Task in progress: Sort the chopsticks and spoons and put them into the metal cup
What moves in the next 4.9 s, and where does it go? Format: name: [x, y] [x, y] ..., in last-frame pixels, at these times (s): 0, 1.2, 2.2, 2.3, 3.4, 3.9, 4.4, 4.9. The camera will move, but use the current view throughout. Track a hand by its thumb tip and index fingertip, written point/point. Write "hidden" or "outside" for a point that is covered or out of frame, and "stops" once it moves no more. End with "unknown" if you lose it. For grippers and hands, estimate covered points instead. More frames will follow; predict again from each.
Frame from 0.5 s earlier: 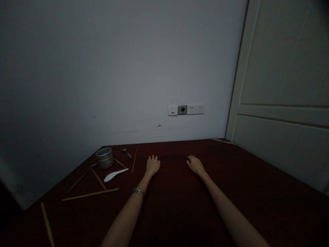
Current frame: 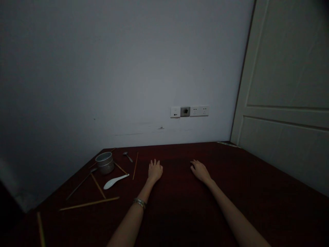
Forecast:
wooden chopstick: [90, 204] [90, 204] [90, 204] [90, 204] [90, 204] [89, 204] [88, 204] [108, 182]
wooden chopstick: [98, 186] [98, 186] [98, 186] [98, 186] [98, 186] [98, 186] [94, 190] [90, 158]
left hand: [161, 166]/[159, 161] [162, 162]/[163, 163] outside/[50, 241] outside/[42, 234] [54, 204]/[43, 217] [100, 179]/[94, 182] [97, 175]/[93, 179] [99, 144]/[97, 151]
right hand: [192, 166]/[191, 162] [173, 149]/[171, 148] [116, 201]/[115, 200] [116, 201]/[115, 201] [118, 200]/[117, 202] [119, 200]/[118, 203] [120, 197]/[117, 200] [138, 154]/[138, 155]

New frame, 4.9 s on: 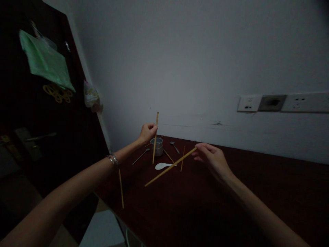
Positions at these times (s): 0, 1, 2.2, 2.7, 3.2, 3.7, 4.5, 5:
wooden chopstick: [171, 167] [238, 174] hidden [226, 191] [219, 192] [218, 193] [216, 185] [216, 185]
wooden chopstick: [155, 138] [242, 172] [231, 183] [227, 188] [219, 189] [219, 190] [212, 185] [212, 185]
left hand: [157, 127]/[155, 133] [238, 158]/[231, 164] [234, 167]/[226, 168] [224, 173]/[219, 175] [219, 176]/[213, 174] [220, 176]/[214, 175] [218, 163]/[213, 166] [181, 155]/[179, 160]
right hand: [197, 146]/[194, 148] [238, 137]/[234, 138] unknown

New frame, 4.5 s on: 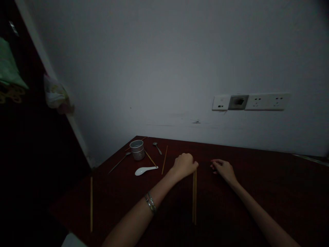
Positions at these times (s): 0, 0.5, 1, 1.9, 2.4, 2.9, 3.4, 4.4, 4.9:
wooden chopstick: [91, 204] [91, 204] [91, 204] [92, 206] [91, 207] [110, 179] [174, 176] [205, 167] [205, 168]
wooden chopstick: [150, 158] [150, 158] [150, 158] [148, 156] [149, 156] [166, 145] [186, 161] [207, 168] [207, 168]
left hand: [196, 163]/[192, 166] [161, 158]/[159, 163] [105, 179]/[108, 181] [99, 184]/[87, 192] [95, 183]/[89, 189] [116, 153]/[111, 160] [172, 150]/[167, 157] [204, 147]/[203, 148] [205, 149]/[203, 150]
right hand: [213, 162]/[211, 162] [209, 159]/[208, 159] [175, 152]/[173, 151] [148, 157]/[149, 158] [149, 157]/[149, 157] [164, 144]/[164, 144] [185, 159]/[184, 158] [204, 162]/[204, 162] [204, 162]/[204, 162]

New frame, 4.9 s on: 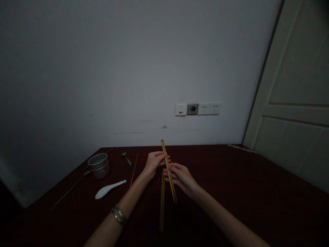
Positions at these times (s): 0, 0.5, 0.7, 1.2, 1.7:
wooden chopstick: [168, 172] [167, 172] [169, 174] [171, 184] hidden
wooden chopstick: [170, 172] [169, 172] [170, 174] [174, 184] hidden
left hand: [168, 154]/[168, 154] [168, 153]/[168, 154] [170, 155]/[171, 155] [177, 162]/[178, 163] [162, 159]/[162, 163]
right hand: [168, 166]/[168, 166] [170, 163]/[169, 163] [178, 156]/[177, 155] [172, 151]/[172, 154] unknown

